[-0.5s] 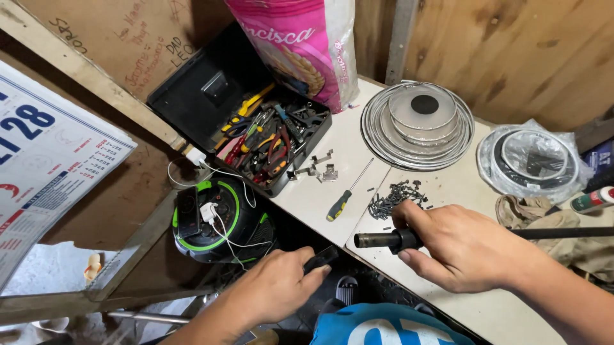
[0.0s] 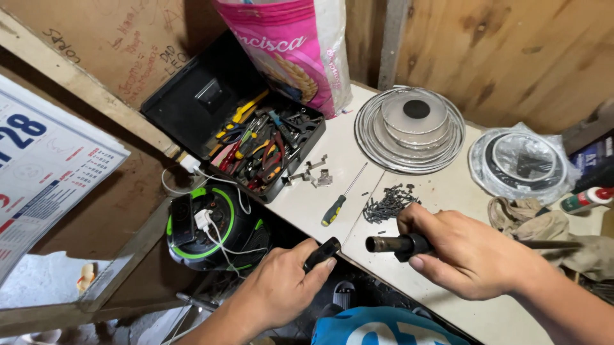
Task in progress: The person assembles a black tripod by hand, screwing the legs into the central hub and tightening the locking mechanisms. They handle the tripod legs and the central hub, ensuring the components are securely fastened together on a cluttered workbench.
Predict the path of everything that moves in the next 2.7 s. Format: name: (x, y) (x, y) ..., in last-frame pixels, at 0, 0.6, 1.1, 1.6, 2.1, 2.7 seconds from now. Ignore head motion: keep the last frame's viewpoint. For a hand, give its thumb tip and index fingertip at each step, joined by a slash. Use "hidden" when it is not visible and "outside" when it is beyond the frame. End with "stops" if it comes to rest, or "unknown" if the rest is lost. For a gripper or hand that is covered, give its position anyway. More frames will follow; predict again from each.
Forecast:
long black tripod tube with locking collar: (408, 246) (453, 234) (435, 250) (409, 260) (404, 260) (402, 259)
short black tripod tube piece: (322, 253) (335, 247) (344, 256) (351, 273) stops
left hand: (330, 262)/(329, 251) (345, 256)/(328, 257) (357, 267)/(338, 268) (360, 286)/(346, 284) (362, 287)/(348, 287) (358, 283)/(344, 285)
right hand: (412, 261)/(408, 239) (469, 251)/(452, 230) (443, 266)/(432, 242) (413, 275)/(408, 254) (407, 275)/(403, 255) (404, 273)/(399, 253)

